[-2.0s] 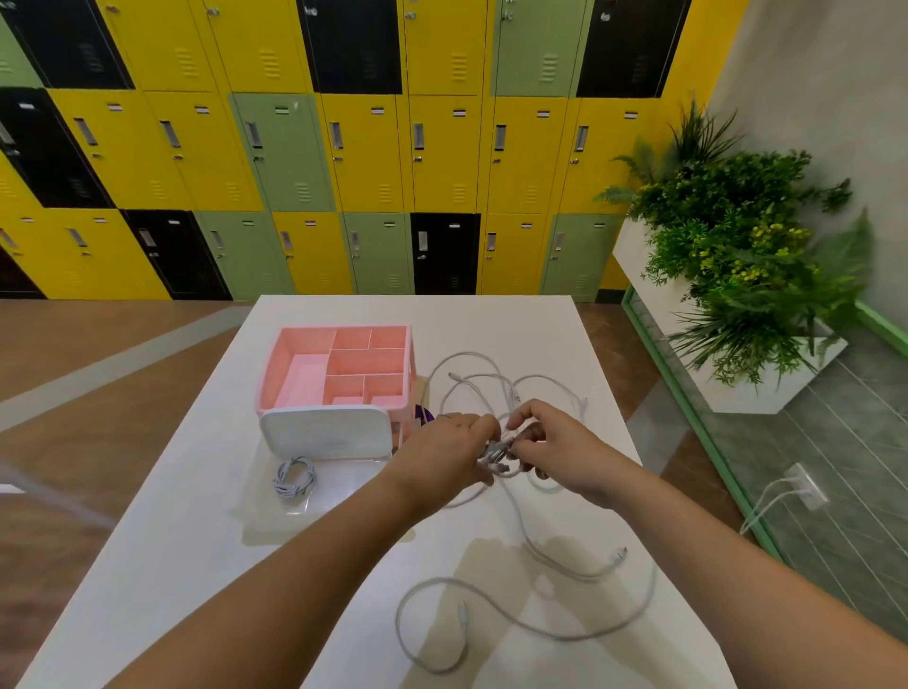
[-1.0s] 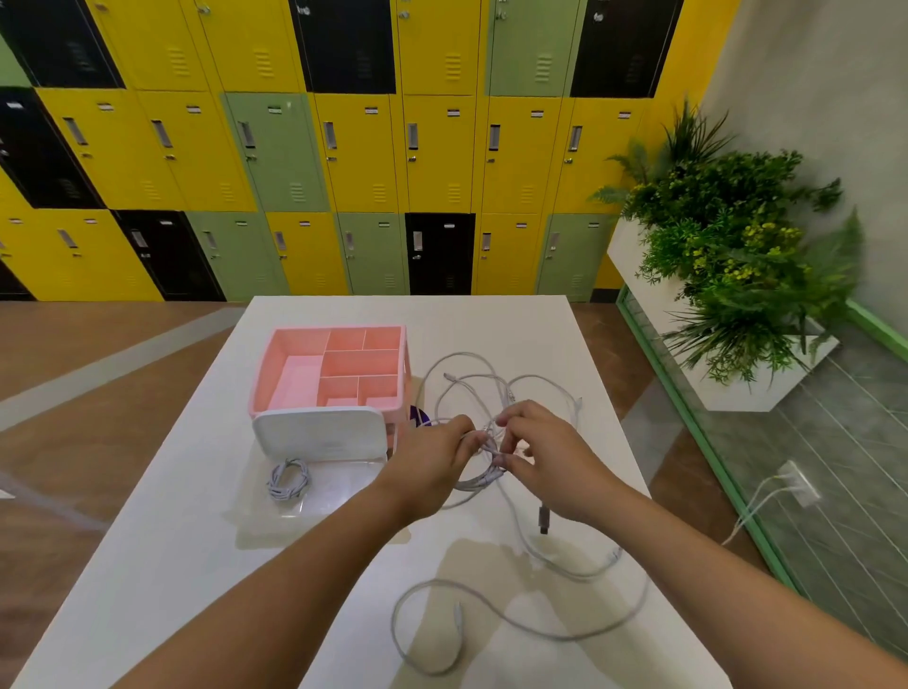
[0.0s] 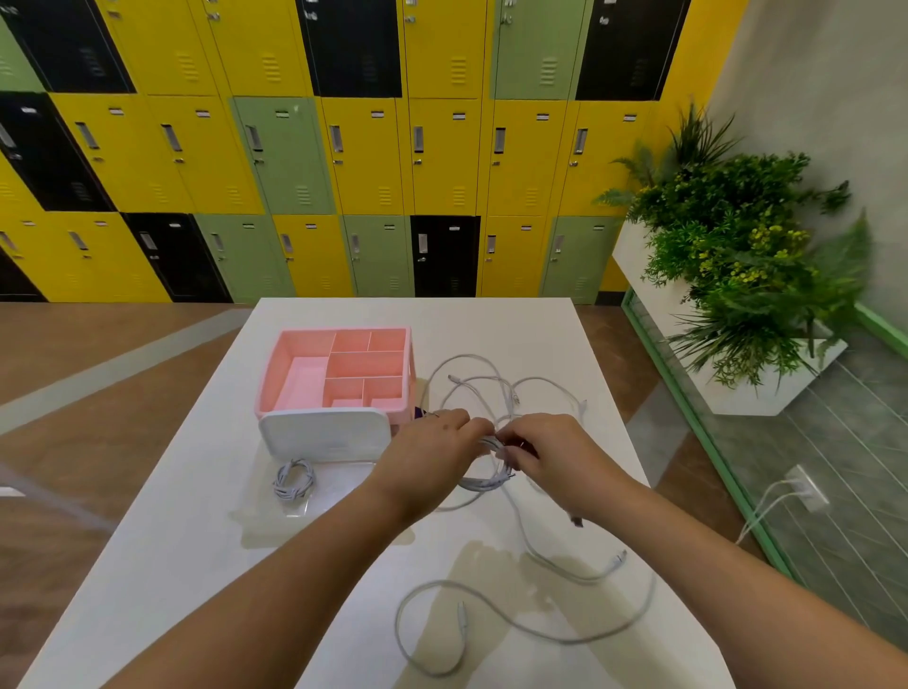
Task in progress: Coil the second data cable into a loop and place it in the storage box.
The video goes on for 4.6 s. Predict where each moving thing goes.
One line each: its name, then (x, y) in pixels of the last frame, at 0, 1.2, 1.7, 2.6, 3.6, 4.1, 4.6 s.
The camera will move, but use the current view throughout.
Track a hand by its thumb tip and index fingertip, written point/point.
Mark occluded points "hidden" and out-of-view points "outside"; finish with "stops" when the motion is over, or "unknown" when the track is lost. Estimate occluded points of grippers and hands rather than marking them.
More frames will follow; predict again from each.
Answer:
grey data cable: (490, 466) (494, 446) (491, 443) (499, 432) (496, 459) (496, 452) (493, 452)
left hand: (482, 447)/(489, 433) (488, 423)/(480, 427) (483, 414)/(473, 415) (495, 448)/(469, 466) (488, 430)/(493, 422) (484, 426)/(481, 427) (509, 433)/(506, 440)
right hand: (501, 443)/(494, 446) (516, 421)/(510, 428) (507, 424)/(506, 434) (524, 432)/(532, 429) (519, 426)/(523, 435) (498, 445)/(510, 429) (511, 444)/(516, 423)

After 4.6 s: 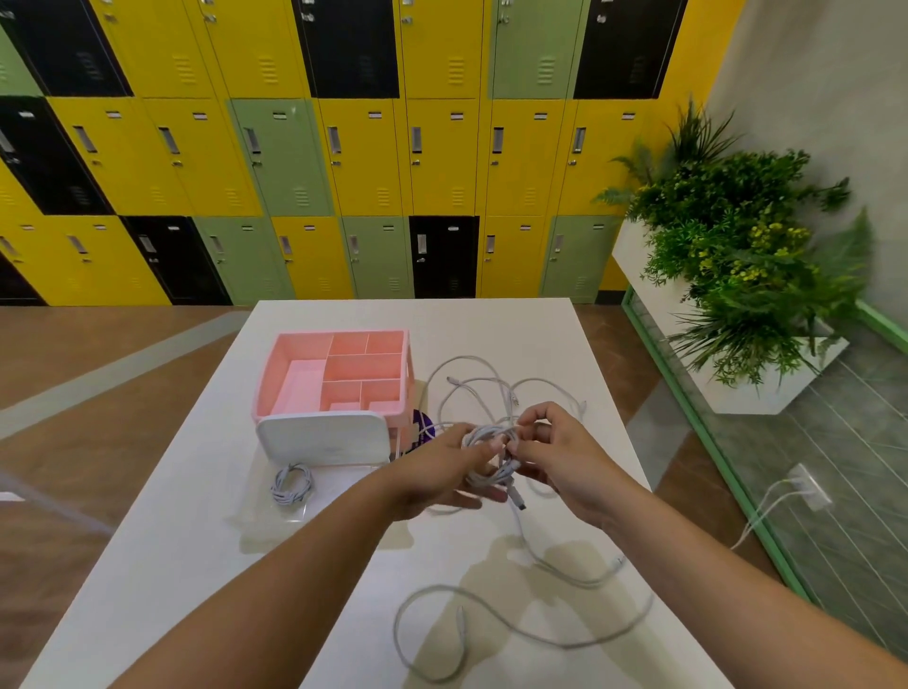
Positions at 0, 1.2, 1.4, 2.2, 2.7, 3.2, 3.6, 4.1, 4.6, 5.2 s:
grey data cable: (491, 456) (495, 443) (495, 453) (487, 454) (481, 450) (465, 446) (406, 456) (322, 477) (330, 470) (320, 475)
left hand: (506, 437)/(504, 443) (489, 451)/(496, 453) (482, 458)/(489, 461) (484, 422)/(485, 452) (480, 439)/(483, 446) (458, 414)/(469, 424) (399, 436)/(403, 445) (314, 442)/(321, 441) (278, 479)/(293, 473) (264, 485)/(279, 493)
right hand: (509, 448)/(514, 426) (511, 432)/(514, 411) (510, 442)/(510, 421) (493, 455)/(492, 436) (491, 441)/(488, 428) (475, 434)/(470, 419) (414, 448)/(417, 431) (342, 462)/(348, 465) (352, 486)/(353, 473) (336, 494)/(341, 485)

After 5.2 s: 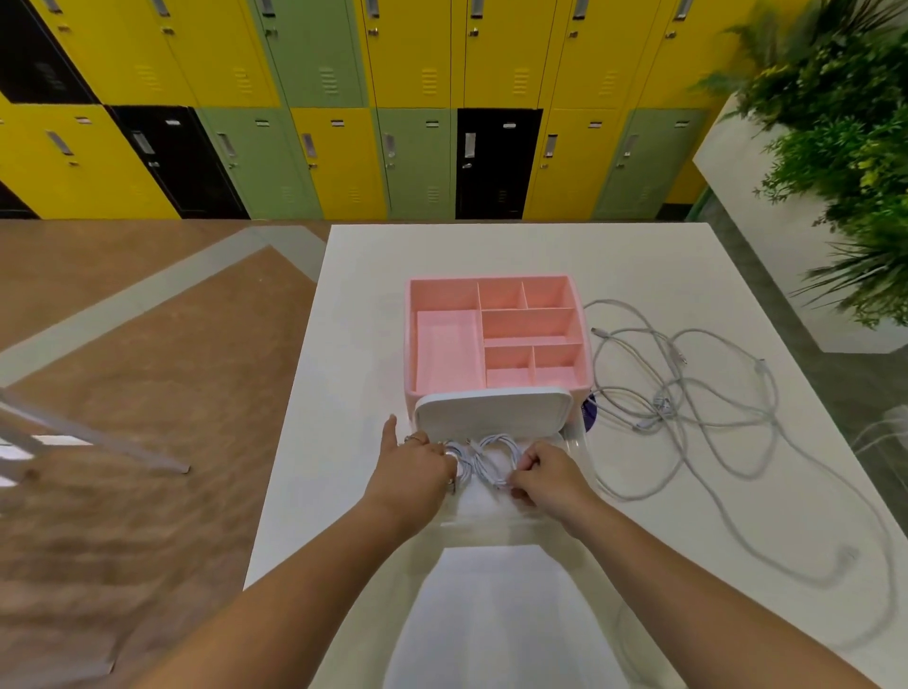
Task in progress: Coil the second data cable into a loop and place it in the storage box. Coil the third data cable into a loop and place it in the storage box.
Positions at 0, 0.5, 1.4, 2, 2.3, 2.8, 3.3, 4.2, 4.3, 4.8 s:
grey data cable: (685, 460) (685, 460) (685, 460) (685, 460) (685, 460) (685, 460) (685, 460) (685, 460) (685, 460) (733, 495)
left hand: (427, 471)/(442, 477) (424, 469)/(444, 472) (438, 474)/(452, 451) (439, 477)/(454, 453) (435, 479)/(452, 448) (429, 477)/(450, 452) (448, 470)/(459, 457) (687, 497)/(686, 471) (669, 497)/(661, 463) (704, 464)/(702, 458)
right hand: (512, 479)/(522, 472) (503, 478)/(520, 462) (496, 486)/(512, 453) (500, 478)/(505, 439) (499, 480)/(506, 438) (507, 506)/(510, 437) (525, 483)/(524, 446) (794, 541)/(780, 524) (799, 542)/(785, 525) (820, 501)/(802, 469)

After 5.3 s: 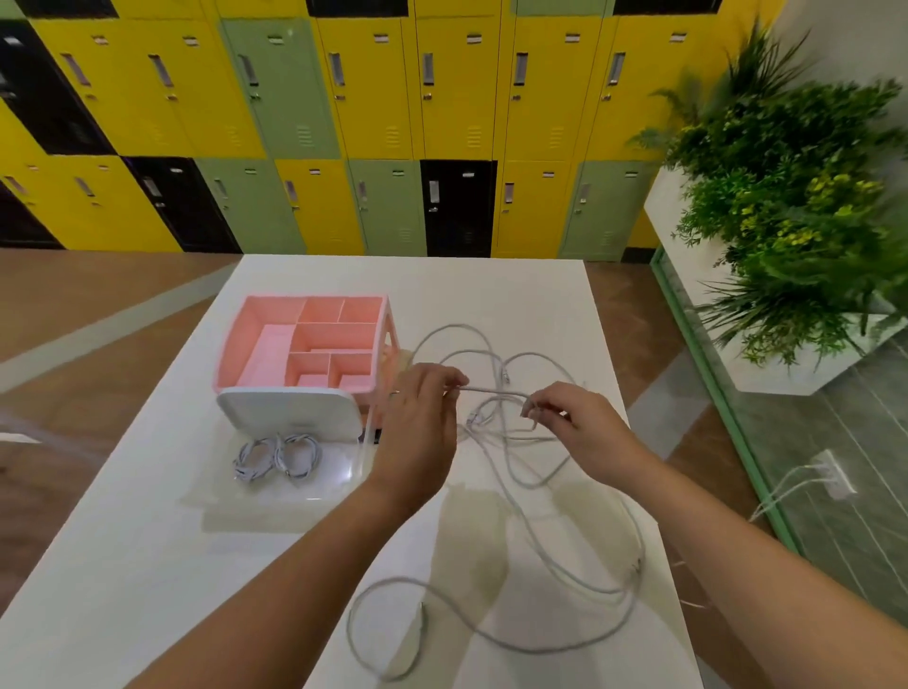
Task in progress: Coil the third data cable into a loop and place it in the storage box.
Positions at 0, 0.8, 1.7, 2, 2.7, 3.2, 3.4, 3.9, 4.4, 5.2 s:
grey data cable: (494, 393) (498, 361) (414, 422) (419, 437) (437, 437) (480, 497) (542, 508) (562, 491) (453, 363) (439, 361)
left hand: (450, 390)/(460, 377) (443, 400)/(458, 436) (391, 363)/(427, 365) (405, 372)/(422, 361) (419, 397)/(424, 407) (410, 394)/(434, 410) (412, 420)/(411, 438) (399, 403)/(416, 423) (386, 374)/(417, 405) (383, 347)/(418, 320)
right hand: (533, 411)/(522, 416) (543, 350)/(533, 348) (411, 430)/(410, 456) (399, 463)/(395, 439) (434, 436)/(423, 443) (414, 401)/(413, 410) (428, 394)/(438, 398) (462, 367)/(455, 370) (480, 341)/(462, 358) (471, 390)/(473, 406)

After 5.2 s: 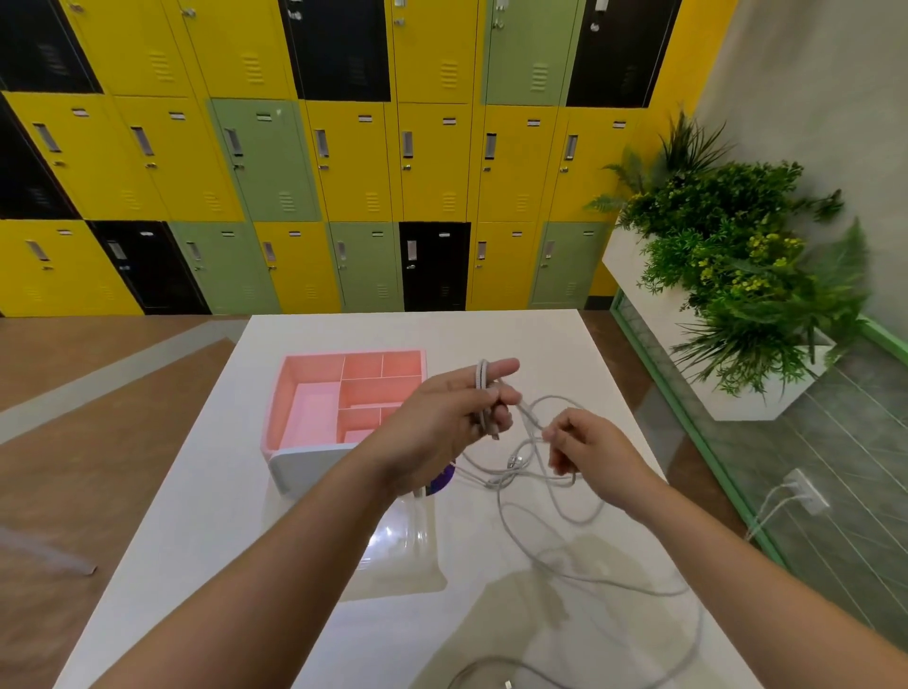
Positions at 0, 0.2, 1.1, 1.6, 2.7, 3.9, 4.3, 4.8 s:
grey data cable: (511, 406) (493, 410) (524, 419) (507, 425) (505, 440) (518, 402) (500, 410) (511, 440)
left hand: (495, 394)/(520, 368) (503, 388)/(517, 363) (515, 438)/(526, 463) (507, 395)/(543, 433) (516, 469)/(525, 471) (526, 375)/(562, 373) (507, 358)/(535, 377) (514, 413)/(539, 475)
right hand: (548, 431)/(552, 446) (503, 480)/(522, 501) (565, 381)/(554, 399) (542, 401)/(533, 416) (526, 413)/(532, 419) (537, 431)/(529, 453) (507, 457)/(511, 486) (531, 407)/(533, 415)

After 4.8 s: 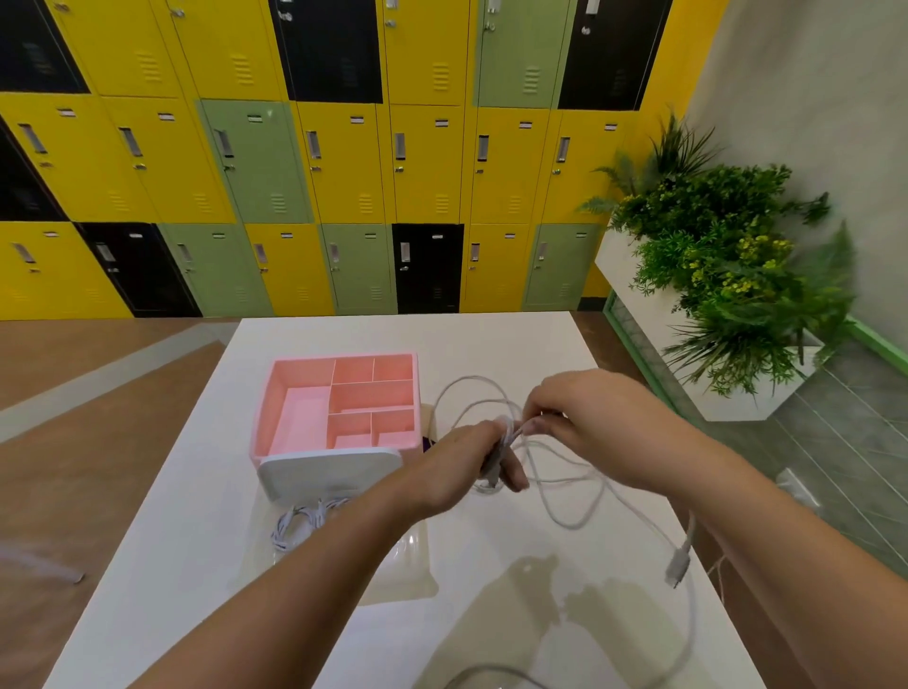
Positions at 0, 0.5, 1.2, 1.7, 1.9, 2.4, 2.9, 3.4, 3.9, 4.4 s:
grey data cable: (501, 446) (509, 441) (507, 406) (507, 407) (501, 409) (485, 416) (501, 421) (505, 426) (506, 424) (504, 433)
left hand: (504, 419)/(529, 481) (519, 437)/(529, 468) (500, 397)/(533, 430) (491, 394)/(519, 440) (486, 397)/(499, 444) (471, 385)/(501, 420) (493, 391)/(525, 441) (496, 390)/(504, 438) (498, 390)/(506, 443) (498, 389)/(495, 429)
right hand: (521, 413)/(523, 420) (529, 407)/(520, 411) (533, 399)/(536, 406) (529, 420)/(530, 421) (547, 403)/(537, 411) (543, 409)/(540, 410) (553, 380)/(540, 376) (521, 398)/(510, 389) (506, 438)/(494, 421) (505, 430)/(497, 424)

